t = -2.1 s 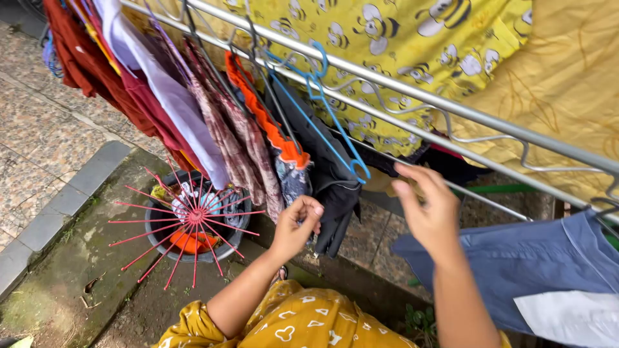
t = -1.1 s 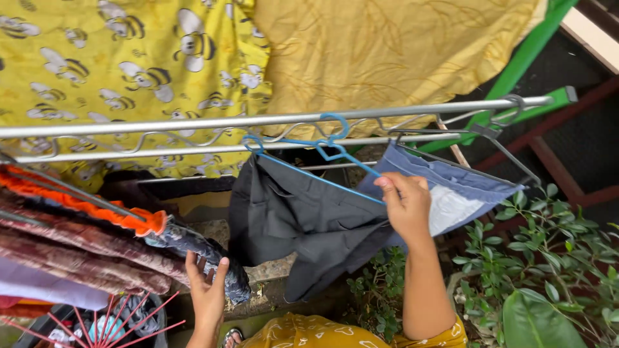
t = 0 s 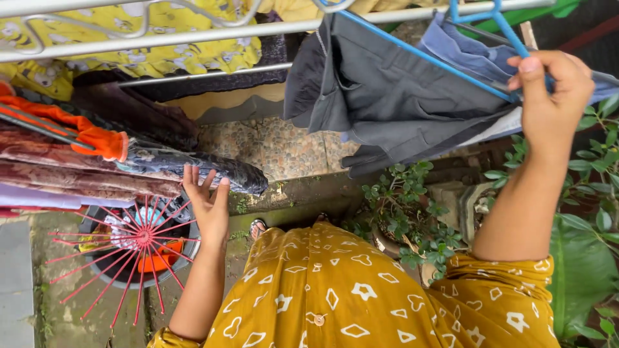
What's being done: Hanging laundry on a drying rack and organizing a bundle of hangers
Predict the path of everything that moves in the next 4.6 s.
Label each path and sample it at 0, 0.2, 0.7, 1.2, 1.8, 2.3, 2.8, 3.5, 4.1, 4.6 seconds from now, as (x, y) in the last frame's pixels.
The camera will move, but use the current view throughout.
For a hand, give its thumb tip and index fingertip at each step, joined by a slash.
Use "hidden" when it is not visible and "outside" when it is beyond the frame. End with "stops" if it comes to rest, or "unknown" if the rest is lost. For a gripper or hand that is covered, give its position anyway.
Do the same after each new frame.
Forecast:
dark gray shorts on blue hanger: (401, 97) (398, 99) (405, 97) (420, 106) (413, 104) (401, 96) (403, 93) (406, 94) (361, 93) (361, 93)
blue floral shorts with orange waistband on hanger: (126, 150) (126, 150) (126, 150) (126, 150) (126, 150) (126, 150) (126, 150) (126, 150) (126, 150) (143, 155)
left hand: (223, 181)/(188, 166) (217, 183)/(197, 175) (328, 105)/(356, 105) (373, 130)/(372, 125) (378, 141)/(381, 138) (354, 126)/(355, 125) (367, 128)/(372, 124) (369, 126)/(374, 121) (253, 209)/(258, 200) (178, 236)/(182, 229)
right hand: (528, 52)/(516, 72) (522, 72)/(550, 50) (413, 142)/(408, 139) (385, 148)/(383, 147) (385, 141)/(387, 146) (409, 133)/(418, 133) (384, 132)/(392, 128) (388, 130)/(396, 126) (174, 158)/(161, 139) (75, 109)/(78, 94)

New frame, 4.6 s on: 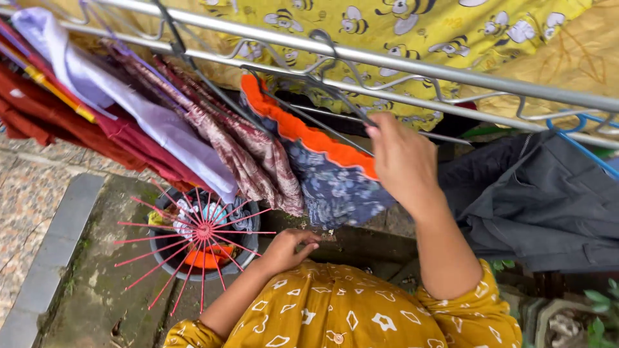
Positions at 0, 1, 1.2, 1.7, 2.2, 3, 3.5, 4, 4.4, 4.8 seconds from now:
blue floral shorts with orange waistband on hanger: (324, 169) (485, 204) (489, 200) (479, 169) stops
maroon patterned garment on black hanger: (256, 145) (256, 145) (256, 145) (256, 145) (276, 150) (427, 202) (452, 195) (447, 197) (449, 195) (461, 191)
maroon patterned garment on purple hanger: (222, 145) (222, 145) (222, 145) (222, 145) (225, 142) (297, 153) (368, 157) (347, 151) (341, 157) (352, 159)
left hand: (318, 247)/(321, 242) (367, 214)/(374, 207) (363, 217)/(366, 210) (288, 198)/(290, 198) (176, 107)/(160, 82) (337, 137)/(341, 138) (404, 141)/(408, 140) (399, 136)/(400, 125) (398, 139)/(401, 134) (426, 156)/(429, 151)
right hand: (373, 131)/(373, 121) (617, 194)/(609, 195) outside/(608, 190) (332, 158)/(324, 143) (287, 110)/(294, 107) (529, 182)/(522, 179) (529, 177)/(525, 175) (522, 181)/(525, 176) (522, 176)/(523, 171) (520, 170)/(522, 166)

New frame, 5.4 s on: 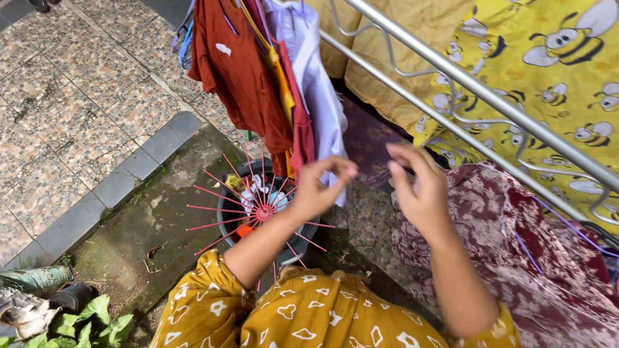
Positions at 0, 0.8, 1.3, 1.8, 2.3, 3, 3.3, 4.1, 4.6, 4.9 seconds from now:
lavender collared shirt on hanger: (314, 87) (389, 181) (473, 246) (473, 233) (469, 227) stops
crimson top on hanger: (300, 126) (317, 129) (398, 212) (390, 179) (402, 192) stops
orange tank top on hanger: (282, 87) (282, 87) (282, 87) (282, 87) (282, 87) (325, 150) (363, 197) (409, 284) (368, 318) (317, 226)
rust-red T-shirt on hanger: (242, 77) (242, 77) (242, 77) (242, 77) (242, 77) (241, 92) (277, 114) (326, 127) (316, 124) (281, 125)
left hand: (357, 173)/(358, 168) (330, 74)/(318, 32) (435, 166)/(430, 117) (430, 162)/(425, 111) (246, 11)/outside (260, 28)/(254, 11) (331, 88)/(330, 66) (392, 136)/(393, 118) (382, 123)/(384, 108) (261, 78)/(268, 72)
right hand: (390, 163)/(387, 147) (449, 212)/(451, 208) (517, 289)/(517, 283) (507, 262)/(542, 250) (313, 110)/(312, 88) (346, 133)/(343, 125) (393, 179)/(386, 171) outside/(475, 338) outside (394, 267)/(384, 253)

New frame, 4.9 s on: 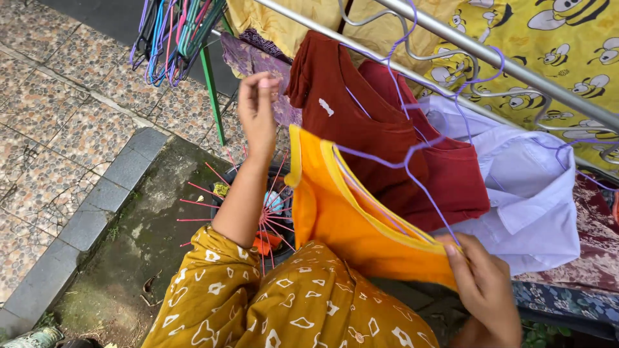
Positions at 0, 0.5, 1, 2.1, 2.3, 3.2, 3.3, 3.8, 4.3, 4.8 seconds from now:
orange tank top on hanger: (353, 222) (298, 119) (323, 124) stops
bundle of colorful hangers: (176, 37) (176, 37) (176, 37) (176, 37) (176, 37) (176, 37) (176, 37) outside outside outside
left hand: (268, 83)/(272, 75) (276, 183)/(272, 175) (291, 279)/(287, 273) (162, 326)/(162, 323) (95, 345)/(91, 347) (56, 202)/(59, 202) (50, 182)/(55, 181) (114, 19)/(127, 2) outside outside
right hand: (453, 247)/(439, 235) (359, 112)/(352, 108) (376, 127)/(365, 113) (287, 226)/(284, 228) (220, 226)/(226, 232) (179, 65)/(213, 55) (177, 38)/(216, 32) (196, 16)/(226, 20) outside outside

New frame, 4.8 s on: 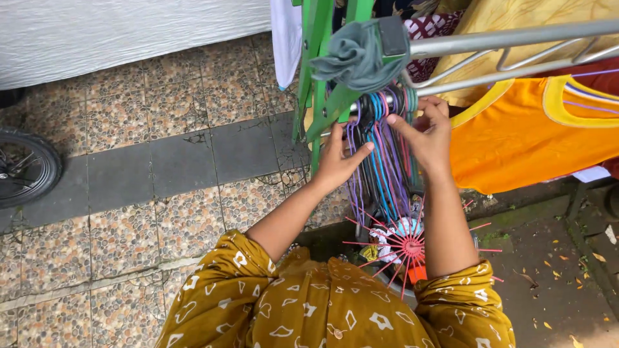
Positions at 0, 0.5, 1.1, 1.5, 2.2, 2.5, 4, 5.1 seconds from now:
bundle of colorful hangers: (384, 150) (384, 154) (392, 179) (365, 242) (289, 224) (255, 216) (195, 70) (167, 53)
long white garment on hanger: (285, 41) (285, 41) (285, 41) (285, 41) (285, 41) (285, 41) (285, 41) outside
left hand: (370, 146)/(349, 119) (389, 140)/(383, 112) (402, 201)/(405, 181) (371, 255)/(369, 245) (314, 251)/(301, 234) (264, 205)/(263, 206) (197, 82)/(193, 62) (146, 61)/(166, 52)
right hand: (390, 116)/(406, 103) (389, 117)/(400, 102) (405, 189)/(415, 169) (364, 253)/(368, 239) (300, 240)/(300, 222) (257, 213)/(258, 197) (182, 81)/(183, 79) outside

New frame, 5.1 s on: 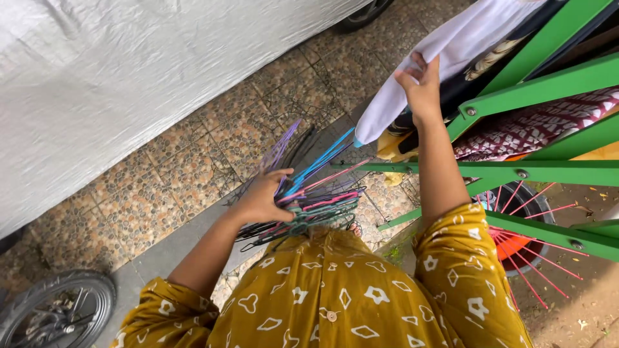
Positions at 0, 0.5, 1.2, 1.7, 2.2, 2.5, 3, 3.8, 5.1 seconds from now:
bundle of colorful hangers: (300, 193) (318, 198) (320, 182) (327, 160) (309, 128) (282, 100) (329, 143) (371, 222) (389, 227)
long white garment on hanger: (435, 58) (447, 50) (444, 66) (445, 47) (460, 30) (482, 9) stops
left hand: (293, 217)/(294, 190) (305, 217)/(291, 210) (311, 187)/(293, 181) (325, 173)/(313, 159) (285, 123)/(275, 113) (276, 101)/(265, 87) (316, 148)/(311, 136) (365, 233)/(362, 218) (386, 258)/(377, 243)
right hand: (397, 74)/(420, 51) (401, 76)/(406, 81) (419, 80)/(423, 92) (403, 77)/(421, 72) (405, 81)/(425, 73) (384, 119)/(403, 105) (362, 157)/(364, 155) (357, 240)/(365, 239) (354, 258)/(375, 245)

